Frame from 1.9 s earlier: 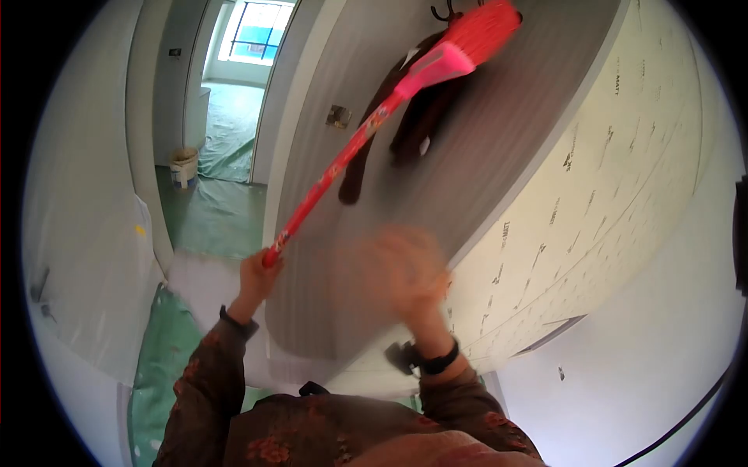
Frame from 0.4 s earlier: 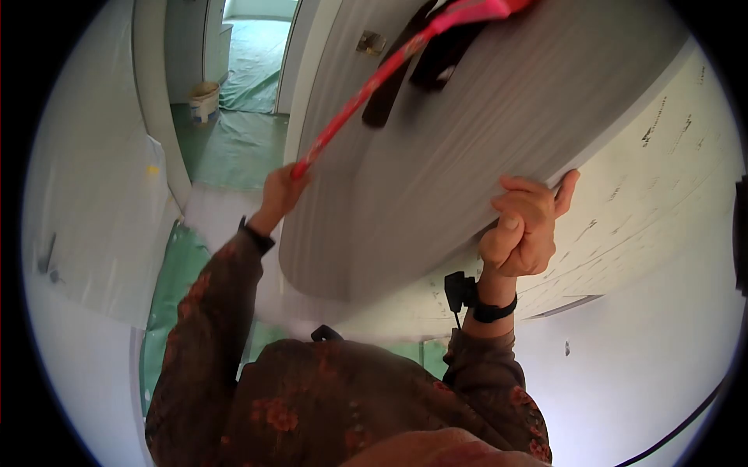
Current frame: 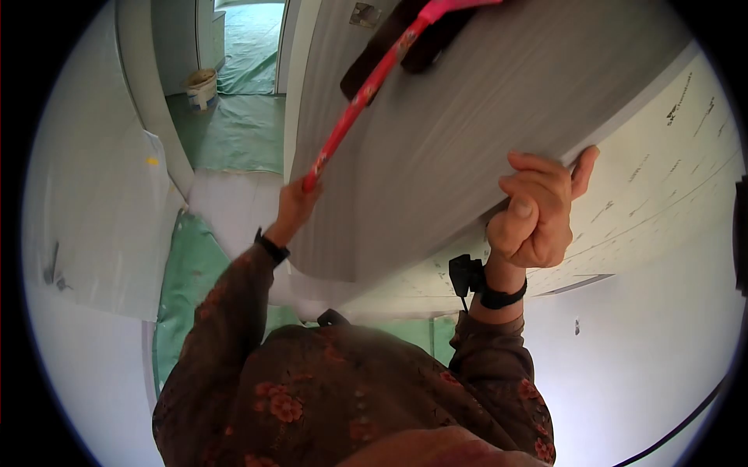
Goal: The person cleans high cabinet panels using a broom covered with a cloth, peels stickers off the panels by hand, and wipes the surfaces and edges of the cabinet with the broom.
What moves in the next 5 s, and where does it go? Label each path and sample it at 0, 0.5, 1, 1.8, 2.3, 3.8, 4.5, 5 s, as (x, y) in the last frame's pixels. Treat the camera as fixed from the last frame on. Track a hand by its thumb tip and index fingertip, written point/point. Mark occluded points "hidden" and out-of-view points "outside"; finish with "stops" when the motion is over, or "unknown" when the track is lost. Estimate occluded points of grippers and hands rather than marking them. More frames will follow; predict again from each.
red broom with pink head: (369, 89) (335, 215) (322, 256) (316, 270) (318, 298) (331, 253) (324, 210) (331, 216)
dark brown cloth with white tag: (409, 44) (386, 141) (359, 193) (352, 204) (350, 217) (385, 158) (402, 109) (381, 131)
left hand: (321, 181)/(313, 178) (281, 297)/(271, 301) (275, 345)/(267, 342) (289, 348)/(280, 348) (286, 393)/(285, 390) (277, 347)/(266, 347) (273, 302)/(263, 302) (291, 300)/(283, 298)
right hand: (532, 185)/(516, 184) (532, 188)/(514, 184) (516, 176)/(510, 186) (512, 180)/(510, 185) (513, 188)/(509, 191) unknown

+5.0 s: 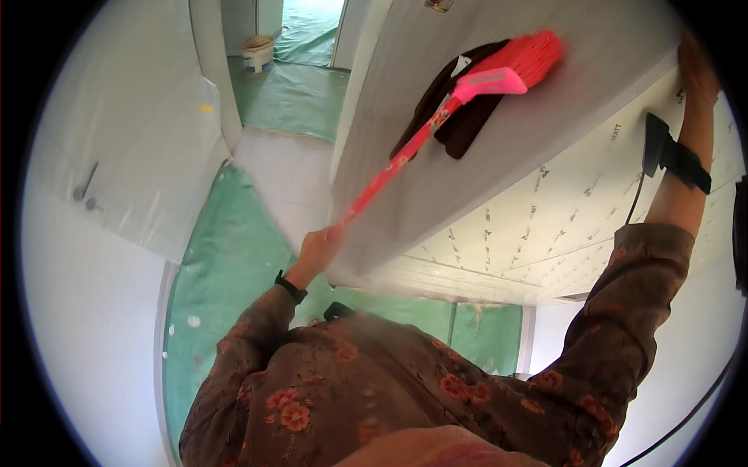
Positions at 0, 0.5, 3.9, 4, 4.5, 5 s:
red broom with pink head: (397, 162) (370, 210) hidden (308, 186) (294, 192) (302, 208)
dark brown cloth with white tag: (453, 96) (408, 149) hidden (364, 115) (356, 97) (350, 112)
left hand: (345, 235)/(336, 234) (318, 278)/(310, 274) unknown

